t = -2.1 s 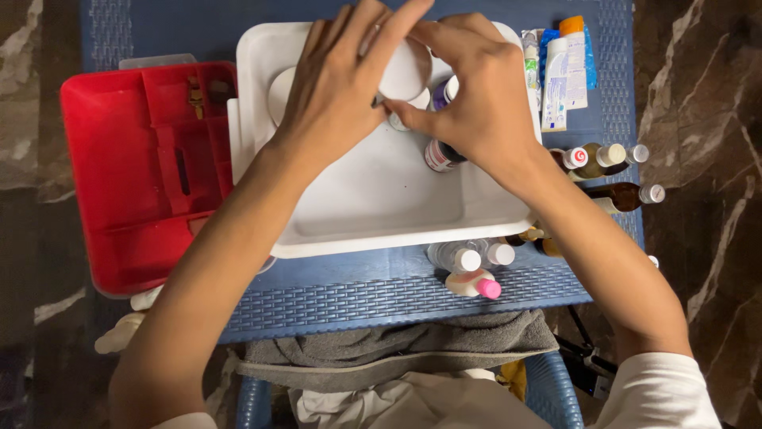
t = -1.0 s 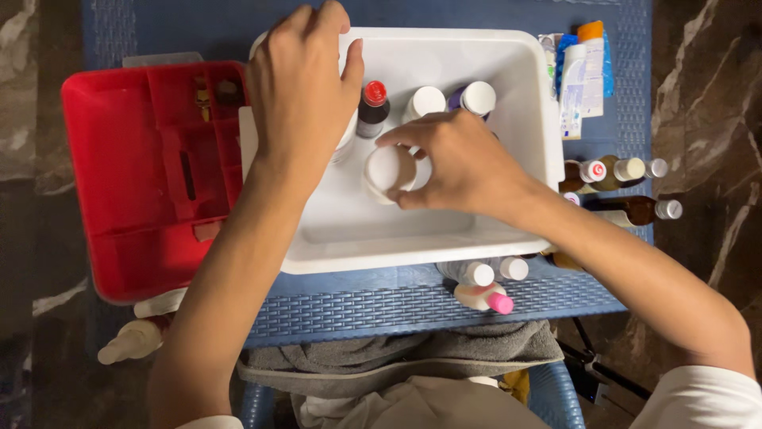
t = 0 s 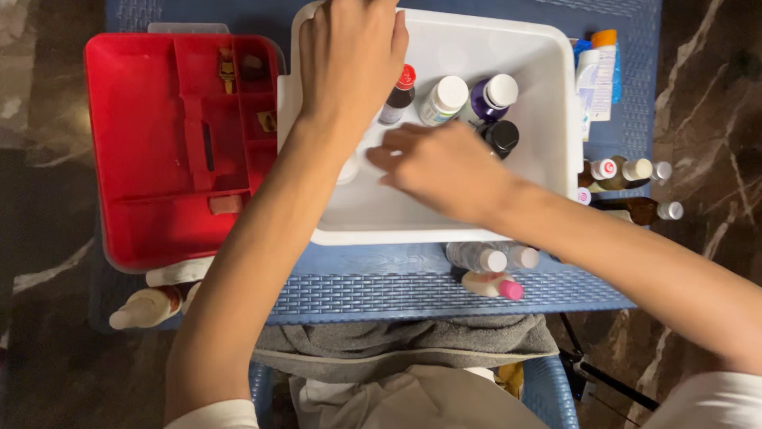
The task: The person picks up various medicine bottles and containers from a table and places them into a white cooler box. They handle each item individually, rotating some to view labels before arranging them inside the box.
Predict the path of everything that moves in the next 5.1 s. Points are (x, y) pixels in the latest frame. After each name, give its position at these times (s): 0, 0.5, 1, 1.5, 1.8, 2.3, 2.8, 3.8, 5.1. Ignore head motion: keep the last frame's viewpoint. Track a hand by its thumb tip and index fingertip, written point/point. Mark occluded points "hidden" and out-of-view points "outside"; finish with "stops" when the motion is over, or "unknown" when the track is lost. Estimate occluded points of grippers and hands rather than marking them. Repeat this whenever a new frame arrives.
clear plastic bottle with white cap: (519, 255) (519, 255) (522, 264) (631, 324) (629, 366) (569, 331) (560, 246) (474, 54) (458, 77)
right hand: (397, 180)/(382, 155) (529, 271)/(539, 259) (531, 281)/(534, 251) (656, 348)/(659, 319) (685, 378)/(676, 357) (635, 342)/(634, 313) (655, 220)/(639, 167) (518, 28)/outside (504, 53)/(525, 17)

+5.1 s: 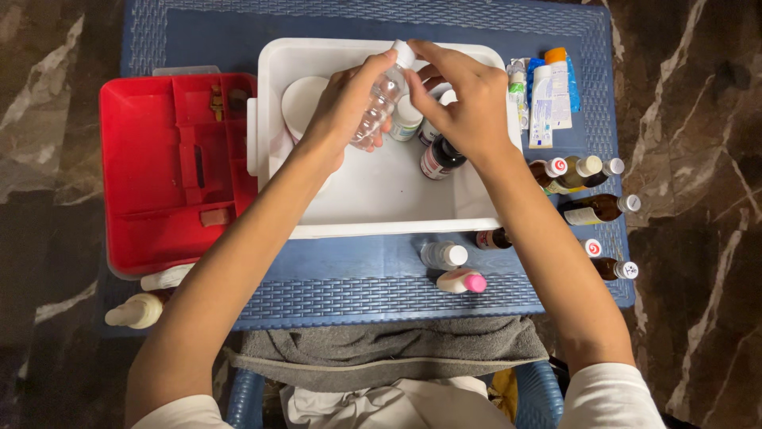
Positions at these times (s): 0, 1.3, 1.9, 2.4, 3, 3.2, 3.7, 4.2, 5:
clear plastic bottle with white cap: (380, 99) (371, 96) (369, 109) (372, 113) (341, 167) (295, 182) (298, 189) (300, 196) (300, 196)
left hand: (390, 52)/(393, 94) (377, 51)/(364, 63) (376, 62)/(346, 75) (389, 67)/(363, 73) (365, 93)/(342, 62) (313, 86)/(293, 57) (294, 73)/(273, 48) (305, 72)/(287, 57) (438, 164)/(440, 137)
right hand: (408, 73)/(414, 42) (381, 128)/(384, 93) (389, 131)/(369, 119) (379, 130)/(381, 96) (354, 190)/(334, 136) (325, 213)/(283, 173) (315, 202)/(301, 194) (379, 160)/(356, 137) (435, 258)/(446, 229)

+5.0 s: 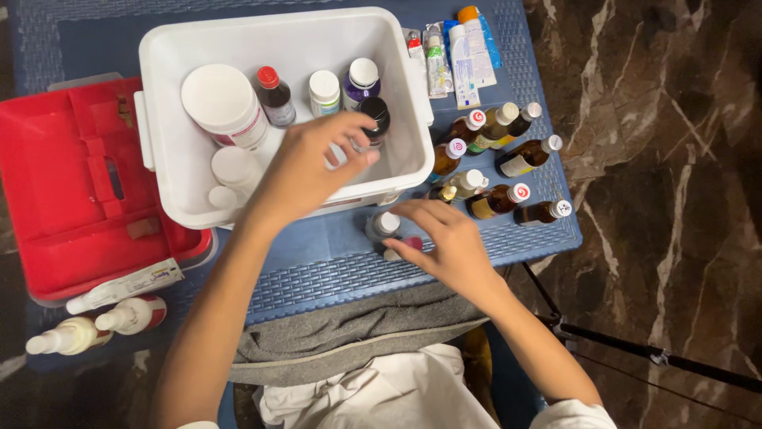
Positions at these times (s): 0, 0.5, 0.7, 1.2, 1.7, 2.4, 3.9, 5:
clear plastic bottle with white cap: (382, 226) (382, 226) (377, 232) (347, 206) (329, 53) (310, 44) (328, 66) (313, 130)
left hand: (372, 151)/(370, 125) (347, 125)/(348, 116) (354, 125)/(356, 117) (340, 156)/(363, 104) (358, 91)/(350, 55) (284, 20)/(310, 20) (307, 55)/(318, 43) (316, 127)/(315, 108)
right hand: (393, 245)/(398, 214) (390, 242)/(382, 216) (392, 243)/(379, 221) (391, 200)/(377, 159) (335, 28)/outside (326, 19)/outside (384, 39)/(345, 79) (345, 184)/(339, 131)

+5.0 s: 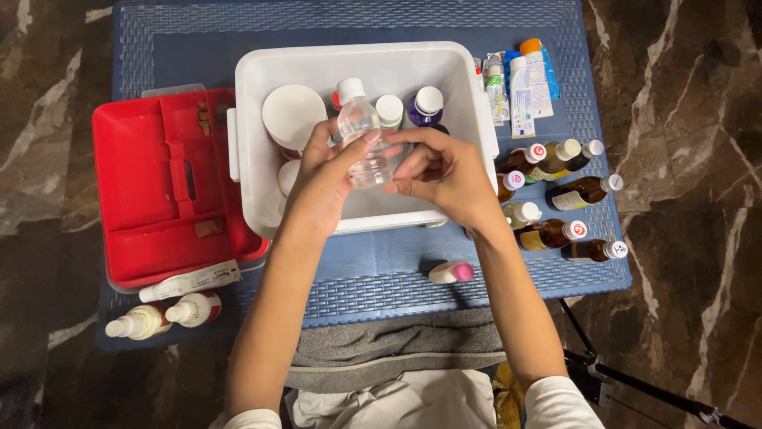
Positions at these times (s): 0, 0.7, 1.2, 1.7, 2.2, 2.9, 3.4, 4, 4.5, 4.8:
clear plastic bottle with white cap: (361, 137) (365, 136) (365, 129) (355, 156) (370, 146) (336, 167) (320, 196) (325, 208) stops
left hand: (365, 135)/(363, 116) (365, 149)/(370, 105) (374, 150)/(358, 104) (373, 171)/(368, 112) (403, 173)/(382, 116) (281, 139)/(240, 96) (261, 131)/(226, 95) (268, 130)/(229, 90) (279, 135)/(242, 95) (293, 133)/(264, 91)
right hand: (388, 191)/(386, 140) (386, 195)/(385, 137) (380, 185)/(393, 146) (391, 178)/(394, 158) (377, 159)/(385, 122) (341, 185)/(331, 152) (337, 209)/(311, 194) (342, 221)/(302, 197) (352, 231)/(289, 203) (401, 210)/(348, 164)

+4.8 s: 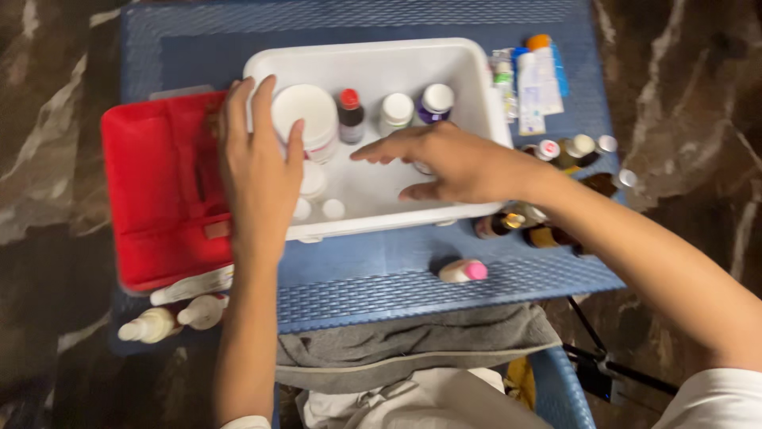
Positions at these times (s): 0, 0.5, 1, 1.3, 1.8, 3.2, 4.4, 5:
yellow oil bottle with red and white label: (524, 208) (524, 208) (526, 217) (551, 233) (504, 164) (422, 117) (429, 129) (415, 179)
left hand: (300, 125)/(272, 81) (476, 172)/(473, 126) (482, 174)/(466, 129) (482, 176)/(468, 133) (459, 177)/(487, 145) (408, 133)/(430, 118) (420, 152)/(412, 107) (335, 141)/(314, 111)
right hand: (409, 201)/(356, 155) (534, 216)/(532, 169) (532, 232)/(532, 203) (565, 241)/(560, 208) (551, 135)/(568, 108) (446, 111)/(431, 79) (441, 119)/(431, 99) (410, 187)/(410, 160)

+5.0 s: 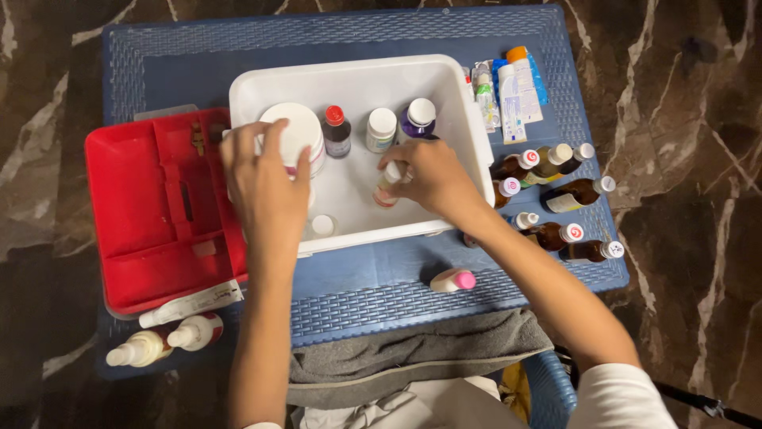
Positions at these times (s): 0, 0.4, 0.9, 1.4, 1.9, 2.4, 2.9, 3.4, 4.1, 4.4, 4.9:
clear plastic bottle with white cap: (323, 224) (323, 224) (323, 224) (323, 224) (337, 177) (359, 100) (350, 107) (362, 100) (369, 109) (364, 112) hidden
yellow oil bottle with red and white label: (391, 185) (371, 160) (360, 148) (365, 172) stops
left hand: (308, 150)/(285, 122) (320, 156)/(291, 127) (318, 156)/(288, 128) (311, 150)/(285, 126) (306, 145)/(282, 126) (306, 146)/(283, 126) (311, 150)/(287, 128) (366, 139)/(355, 63) (375, 123)/(367, 85) (368, 127)/(356, 93) (368, 126)/(366, 88)
right hand: (388, 193)/(387, 166) (381, 153)/(365, 147) (371, 144)/(355, 136) (359, 203)/(329, 180) (365, 185)/(351, 161) (375, 96)/(367, 68) (370, 104)/(355, 86) (365, 103)/(365, 73) (381, 149)/(400, 128) (390, 149)/(405, 125) (413, 136)/(417, 113)

